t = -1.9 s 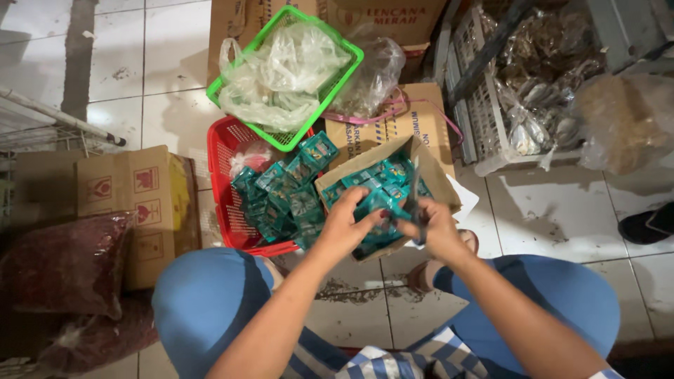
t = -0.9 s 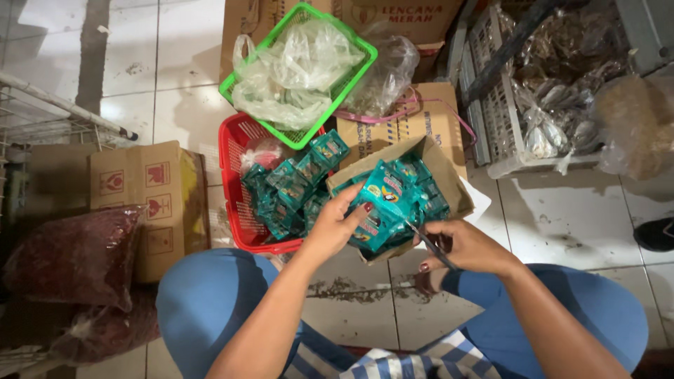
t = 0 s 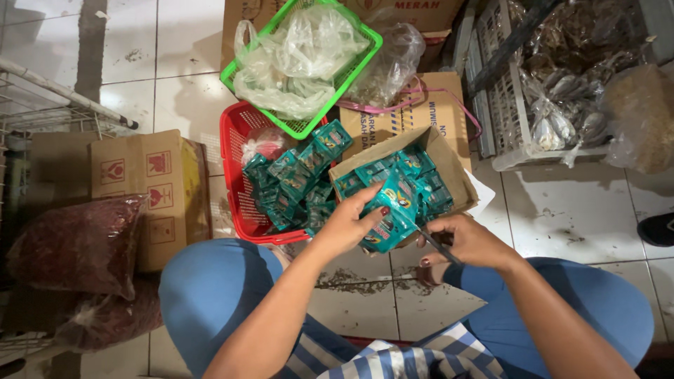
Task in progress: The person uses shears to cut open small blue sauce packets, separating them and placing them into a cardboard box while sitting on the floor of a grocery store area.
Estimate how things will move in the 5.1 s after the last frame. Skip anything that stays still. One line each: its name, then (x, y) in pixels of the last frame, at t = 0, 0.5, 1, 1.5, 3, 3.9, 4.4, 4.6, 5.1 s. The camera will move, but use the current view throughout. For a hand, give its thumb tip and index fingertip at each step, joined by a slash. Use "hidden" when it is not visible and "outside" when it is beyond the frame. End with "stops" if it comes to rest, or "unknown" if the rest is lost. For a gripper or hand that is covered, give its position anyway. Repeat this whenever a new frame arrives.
black-handled scissors: (430, 239) (427, 240) (422, 240) (425, 199) (434, 238) (431, 240) (423, 238) (419, 234) (442, 198)
strip of teal sauce packets: (392, 211) (390, 220) (390, 224) (390, 217) (387, 204) (393, 213) (394, 223) (391, 226) (397, 232)
left hand: (385, 212)/(385, 183) (389, 220)/(390, 185) (390, 219)/(393, 185) (392, 209)/(385, 204) (380, 200)/(385, 185) (384, 218)/(387, 189) (390, 223)/(394, 193) (392, 224)/(395, 190) (397, 229)/(393, 208)
right hand: (425, 266)/(423, 246) (418, 262)/(417, 246) (410, 258)/(413, 246) (411, 229)/(413, 212) (429, 265)/(428, 246) (421, 261)/(422, 247) (414, 263)/(424, 249) (413, 259)/(417, 249) (422, 220)/(424, 208)

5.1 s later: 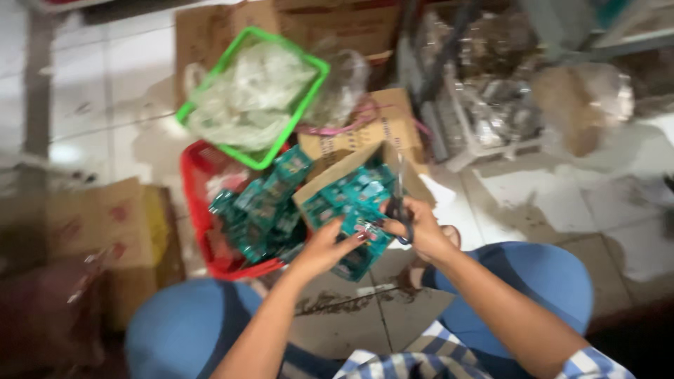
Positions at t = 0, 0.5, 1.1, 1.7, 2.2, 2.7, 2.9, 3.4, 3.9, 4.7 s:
black-handled scissors: (399, 202) (414, 226) (391, 243) (389, 242) (390, 243) (390, 247) (389, 247) (389, 246) (386, 244) (384, 221)
strip of teal sauce packets: (362, 240) (341, 207) (348, 209) (353, 216) (357, 220) (357, 227) (355, 231) stops
left hand: (362, 238)/(357, 217) (334, 212)/(337, 201) (338, 220)/(340, 196) (345, 225)/(347, 199) (350, 231)/(353, 204) (352, 236)/(353, 203) (352, 235)/(352, 205) (354, 236)/(353, 206) (357, 237)/(356, 207) (355, 226)/(351, 213)
right hand: (383, 226)/(384, 214) (407, 253)/(406, 234) (387, 272)/(385, 250) (387, 268)/(390, 254) (383, 265)/(386, 252) (387, 275)/(387, 256) (389, 277)/(389, 259) (382, 271)/(382, 255) (378, 266)/(374, 254) (375, 244)/(377, 230)

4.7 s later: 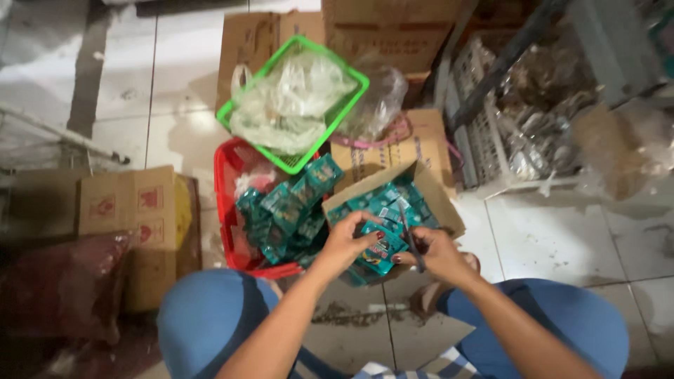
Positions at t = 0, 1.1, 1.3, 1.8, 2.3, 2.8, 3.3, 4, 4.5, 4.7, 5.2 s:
black-handled scissors: (409, 236) (414, 258) (414, 259) (417, 259) (418, 260) (414, 258) (410, 257) (441, 217) (421, 258) stops
strip of teal sauce packets: (381, 246) (374, 218) (373, 218) (374, 222) (378, 230) (379, 242) (383, 251) (385, 226) (377, 220) (377, 221) (381, 228)
left hand: (381, 237)/(377, 224) (364, 222)/(368, 206) (365, 224)/(370, 207) (365, 227)/(370, 205) (374, 238)/(378, 212) (380, 242)/(386, 217) (385, 247)/(388, 212) (377, 228)/(383, 222) (366, 216)/(375, 208) (367, 218)/(375, 208) (373, 222)/(382, 212)
right hand: (399, 258)/(401, 244) (412, 284)/(405, 264) (411, 286)/(404, 267) (415, 284)/(410, 269) (412, 284)/(416, 274) (408, 282)/(408, 268) (404, 280)/(399, 267) (426, 232)/(426, 223) (418, 285)/(413, 268) stops

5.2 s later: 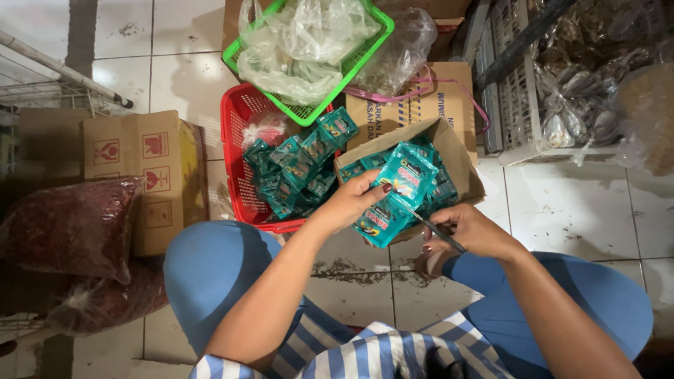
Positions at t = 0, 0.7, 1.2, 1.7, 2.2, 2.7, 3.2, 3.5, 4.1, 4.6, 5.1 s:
black-handled scissors: (436, 228) (432, 231) (444, 203) (502, 348) (563, 249) (458, 176) (522, 153) (464, 179) (454, 197) (426, 228) (424, 234)
strip of teal sauce packets: (396, 195) (404, 215) (393, 197) hidden hidden hidden hidden hidden hidden hidden hidden
long strip of teal sauce packets: (315, 144) (315, 144) (315, 144) (315, 144) (315, 144) (302, 164) (347, 118) (442, 231) (374, 209) (365, 178) (377, 188)
left hand: (388, 188)/(398, 178) (396, 223)/(410, 187) (381, 200)/(377, 161) (309, 162)/(305, 144) (292, 187)/(289, 179) (307, 199)/(304, 191) (318, 71)/(314, 29) (425, 196)/(426, 182) (371, 194)/(373, 163) (369, 210)/(369, 165) (369, 217)/(372, 169)
right hand: (428, 252)/(428, 241) (422, 253)/(422, 241) (424, 222)/(425, 216) (481, 214)/(434, 214) (486, 192)/(447, 189) (476, 167)/(456, 172) (532, 138)/(514, 140) (452, 178)/(450, 162) (438, 216)/(432, 189) (429, 263)/(411, 235) (426, 266)/(412, 245)

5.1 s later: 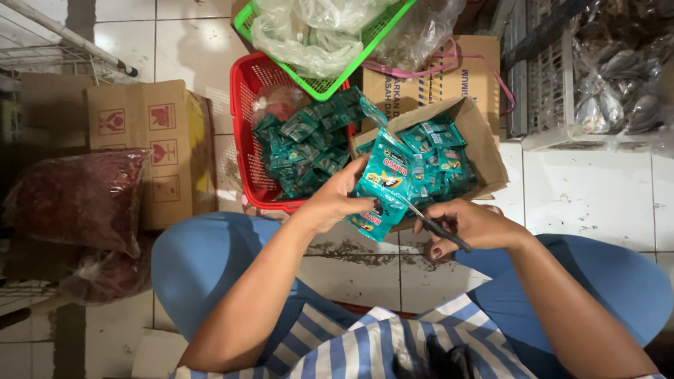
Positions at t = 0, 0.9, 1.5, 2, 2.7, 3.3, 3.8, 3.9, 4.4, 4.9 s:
black-handled scissors: (432, 225) (429, 228) (421, 223) (419, 223) (410, 195) (449, 175) (433, 184) (441, 195) (434, 229) (431, 232)
long strip of teal sauce packets: (383, 185) (384, 193) (387, 191) (384, 194) (380, 186) (399, 178) (382, 188) (376, 189) (379, 195) (379, 198)
left hand: (374, 206)/(380, 153) (380, 214)/(390, 163) (392, 220)/(392, 156) (391, 221)/(404, 177) (385, 206)/(381, 162) (412, 244)/(419, 209) (379, 194)/(375, 167) (372, 191)/(370, 161) (372, 209)/(378, 167) (375, 215)/(380, 168)
right hand: (432, 260)/(418, 236) (427, 257)/(422, 239) (418, 251)/(426, 233) (414, 249)/(429, 231) (401, 223)/(404, 216) (427, 185)/(429, 169) (411, 211)/(413, 186) (432, 226)/(425, 199) (437, 267)/(421, 239) (431, 267)/(420, 242)

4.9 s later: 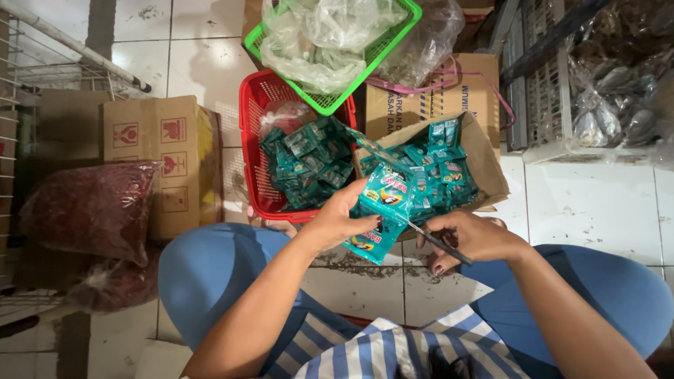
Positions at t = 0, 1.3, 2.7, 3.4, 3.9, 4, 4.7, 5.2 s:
black-handled scissors: (434, 240) (422, 237) (407, 227) (450, 199) (427, 200) (440, 215) (429, 242) (428, 244)
long strip of teal sauce packets: (383, 206) (391, 217) (386, 199) (411, 201) (376, 192) (369, 194) (378, 204) (381, 210)
left hand: (379, 223)/(383, 178) (393, 235)/(403, 191) (393, 229)/(392, 188) (421, 284)/(434, 249) (379, 207)/(371, 173) (369, 204)/(366, 172) (372, 226)/(377, 176) (377, 232)/(381, 180)
right hand: (434, 275)/(423, 251) (418, 264)/(427, 248) (398, 251)/(409, 233) (428, 203)/(426, 190) (413, 230)/(410, 203) (431, 238)/(423, 218) (432, 277)/(417, 253) (426, 275)/(423, 256)

